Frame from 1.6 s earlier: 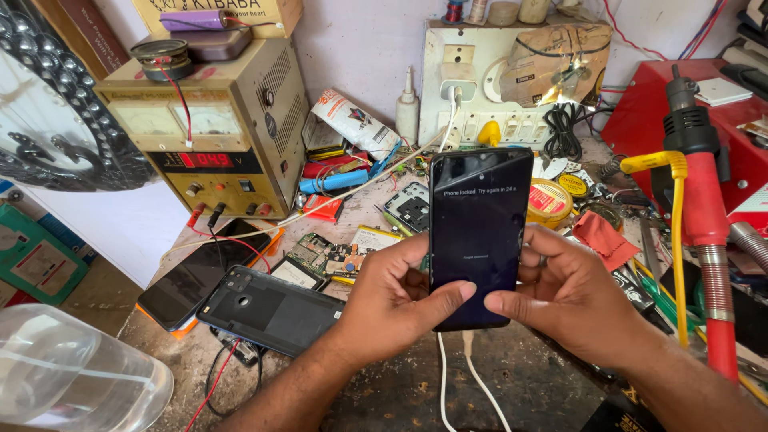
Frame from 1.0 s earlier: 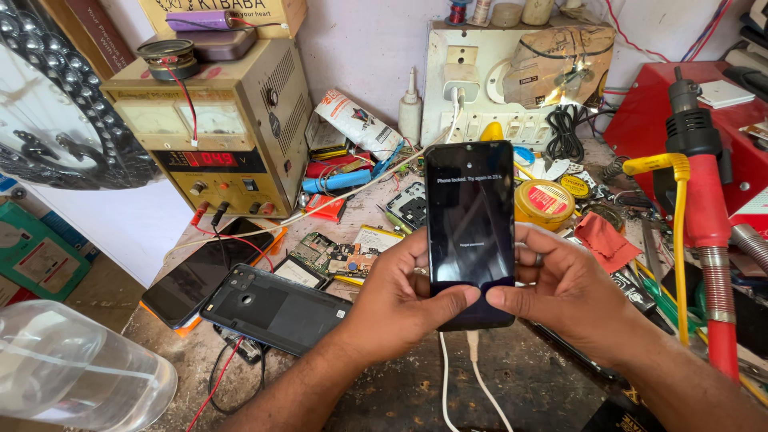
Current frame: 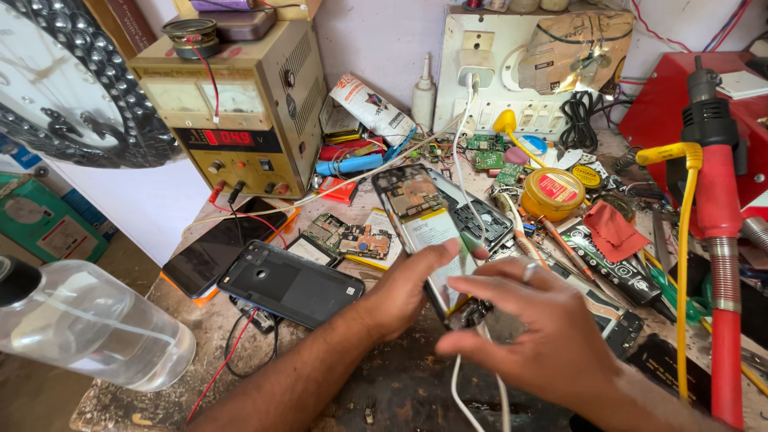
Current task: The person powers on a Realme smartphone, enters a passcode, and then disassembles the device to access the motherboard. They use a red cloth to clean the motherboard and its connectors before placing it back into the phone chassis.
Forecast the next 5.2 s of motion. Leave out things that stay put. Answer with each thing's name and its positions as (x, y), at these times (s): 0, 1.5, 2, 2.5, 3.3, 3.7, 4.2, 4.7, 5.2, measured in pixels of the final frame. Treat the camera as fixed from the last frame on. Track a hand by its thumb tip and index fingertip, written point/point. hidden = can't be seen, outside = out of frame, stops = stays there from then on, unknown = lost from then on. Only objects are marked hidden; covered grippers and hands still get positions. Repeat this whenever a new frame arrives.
Realme smartphone with exposed battery: (430, 244) (353, 274) (359, 304) (377, 363) (379, 317) stops
white charging cable: (458, 378) (458, 378) outside (499, 399) (412, 249) stops
phone motherboard with copper shields: (366, 242) (366, 242) (366, 242) (366, 242) (366, 242) (353, 232) (417, 212) (437, 200) (444, 198)
left hand: (453, 243)/(480, 256) (371, 230)/(380, 185) (383, 270)/(393, 215) (403, 353)/(395, 299) (392, 272)/(374, 250) (338, 231)/(312, 203) (370, 198)/(366, 185) (381, 203)/(371, 193) (383, 201)/(372, 194)
right hand: (455, 336)/(467, 272) (431, 402)/(415, 338) outside/(440, 422) (473, 327)/(477, 309) (408, 239)/(408, 234) (406, 238)/(409, 232) (411, 214)/(411, 186) (429, 207)/(427, 172) (431, 207)/(427, 170)

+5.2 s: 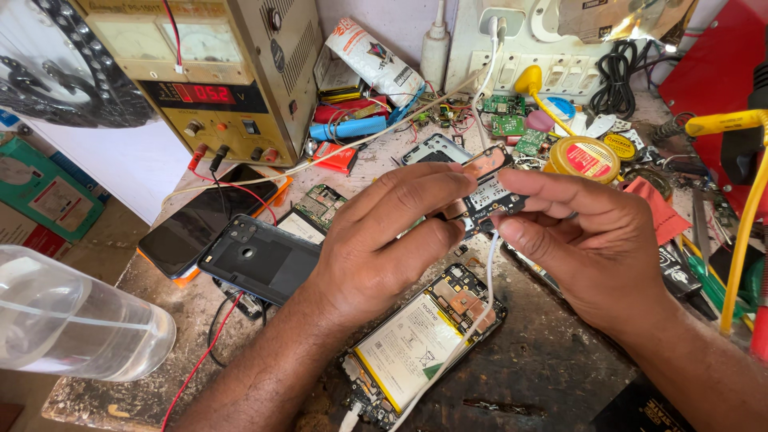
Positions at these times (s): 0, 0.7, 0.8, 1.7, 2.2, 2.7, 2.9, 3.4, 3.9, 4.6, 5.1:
phone motherboard with copper shields: (486, 192) (431, 208) (432, 207) (430, 198) (413, 188) (403, 172) (380, 157) (377, 154) (373, 151) (362, 145) (358, 142)
orange and white toothbrush: (560, 248) (560, 248) (560, 248) (559, 248) (581, 172) (500, 183) (490, 188) (494, 193) (504, 176) (491, 185) (496, 176)
left hand: (456, 234)/(445, 228) (455, 224)/(450, 187) (452, 222)/(446, 186) (444, 207)/(441, 170) (433, 195)/(428, 167) (415, 178)/(408, 146) (392, 155)/(376, 124) (388, 153)/(372, 126) (380, 155)/(362, 117) (359, 145)/(344, 107) (349, 141)/(334, 108)
right hand: (509, 233)/(505, 181) (580, 172)/(587, 162) (618, 171)/(634, 169) (545, 224)/(568, 231) (578, 194)/(595, 187) (524, 204)/(515, 168) (516, 198)/(504, 173) (520, 205)/(503, 182) (526, 196)/(512, 168) (515, 203)/(515, 170) (518, 186)/(511, 159)

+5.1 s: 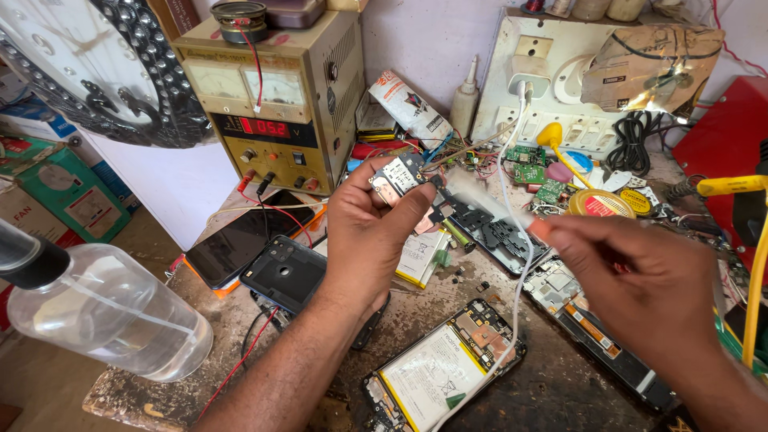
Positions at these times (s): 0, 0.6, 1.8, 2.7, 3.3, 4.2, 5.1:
phone motherboard with copper shields: (404, 184) (423, 196) (483, 238) (478, 249) (437, 218) (445, 234) (453, 232)
orange and white toothbrush: (534, 224) (546, 211) hidden hidden (543, 289) (543, 289) hidden
red cloth: hidden hidden (515, 270) (516, 289) (472, 254) (487, 274) (510, 279)
left hand: (428, 191)/(417, 164) (447, 211)/(436, 177) (496, 254)/(495, 229) (497, 264)/(494, 243) (450, 224)/(446, 191) (461, 239)/(458, 211) (465, 249)/(464, 212)
right hand: (563, 236)/(556, 214) (567, 227)/(555, 212) (536, 269)/(523, 245) (533, 261)/(518, 257) (632, 265)/(614, 253) (688, 226)/(702, 224) (566, 264)/(550, 250)

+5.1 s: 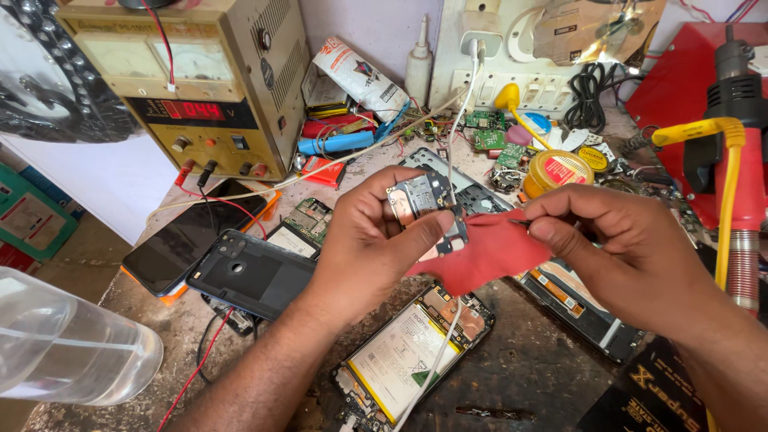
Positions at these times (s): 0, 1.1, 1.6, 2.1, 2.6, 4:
phone motherboard with copper shields: (427, 209) (448, 251) (453, 250) (468, 268) (474, 271) (440, 219)
red cloth: (486, 250) (496, 275) (508, 250) (512, 235) (517, 234) (509, 281)
metal tweezers: (534, 222) (532, 266) (543, 209) hidden hidden hidden
left hand: (441, 225)/(437, 187) (464, 278)/(460, 252) (470, 280)/(468, 251) (485, 290)/(484, 259) (489, 295)/(487, 269) (464, 234)/(460, 205)
right hand: (539, 230)/(523, 216) (552, 273)/(534, 259) (553, 225)/(553, 211) (541, 215)/(545, 200) (533, 225)/(531, 195) (516, 245)/(503, 220)

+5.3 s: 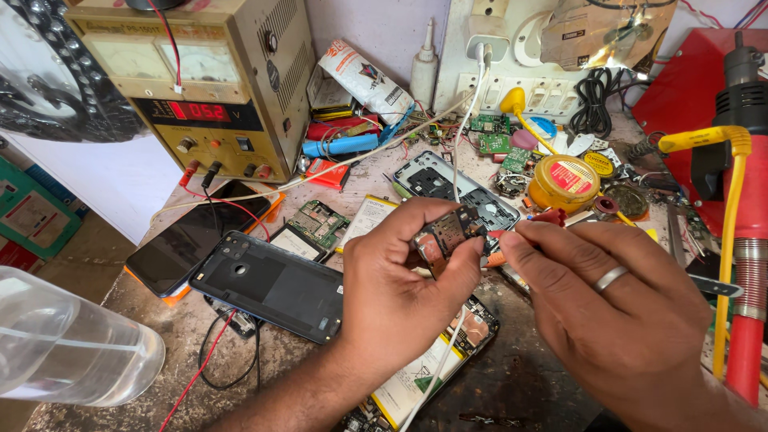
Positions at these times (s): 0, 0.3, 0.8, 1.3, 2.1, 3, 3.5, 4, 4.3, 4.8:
phone motherboard with copper shields: (449, 235) (453, 243) (449, 235) (454, 231) (457, 250) (465, 244) (465, 239) (464, 242) (461, 247) (458, 240)
red cloth: (546, 221) (545, 221) (553, 221) (556, 221) (555, 226) (521, 284) stops
metal tweezers: (702, 283) (704, 286) (716, 295) (729, 292) (716, 299) (722, 296) (725, 295) (721, 294) (722, 301) (720, 302)
left hand: (475, 246)/(463, 228) (474, 247)/(467, 223) (470, 242)/(459, 217) (481, 249)/(471, 220) (476, 252)/(472, 226) (480, 244)/(474, 212) (483, 246)/(477, 229) (482, 247)/(476, 235) (484, 250)/(476, 238) (474, 244)/(467, 225)
right hand: (532, 257)/(516, 234) (526, 257)/(511, 235) (530, 258)/(516, 232) (535, 253)/(519, 234) (522, 260)/(508, 236) (535, 254)/(534, 233) (541, 252)/(534, 230) (531, 253)/(528, 230) (530, 260)/(525, 233) (529, 250)/(528, 228)

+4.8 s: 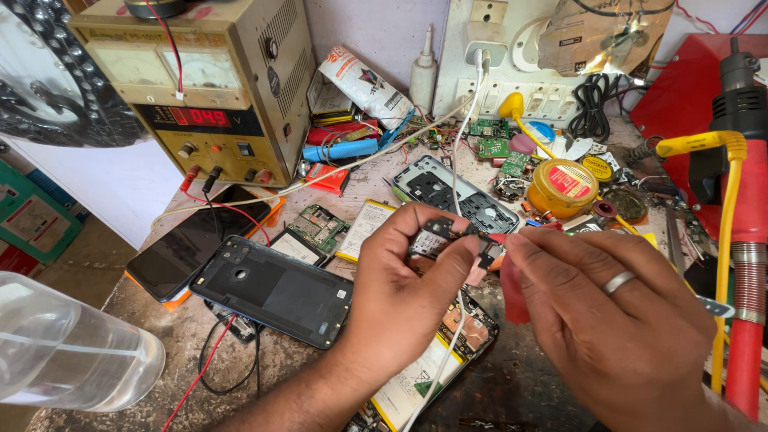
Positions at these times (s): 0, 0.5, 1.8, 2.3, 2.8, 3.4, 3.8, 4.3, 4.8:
phone motherboard with copper shields: (455, 245) (454, 253) (455, 257) (452, 254) (446, 256) (442, 260) (440, 262) (443, 267) (453, 271)
red cloth: (514, 286) (528, 237) (525, 238) (522, 236) (526, 232) (526, 237) (525, 235) (502, 286) (511, 311)
metal tweezers: (712, 306) (707, 286) (704, 293) (703, 290) (696, 289) (694, 296) (690, 291) (689, 291) hidden
left hand: (470, 249)/(464, 230) (473, 253)/(469, 241) (476, 260)/(474, 249) (469, 252)/(470, 242) (468, 261)/(452, 215) (468, 263)/(437, 196) (466, 265)/(434, 195) (463, 263)/(436, 196) (466, 267)/(453, 205)
right hand: (524, 255)/(523, 233) (514, 263)/(512, 242) (518, 264)/(512, 248) (522, 264)/(507, 248) (514, 268)/(500, 254) (519, 291)/(499, 263) (518, 283)/(497, 255) (507, 281)/(495, 257) (520, 276)/(509, 242)

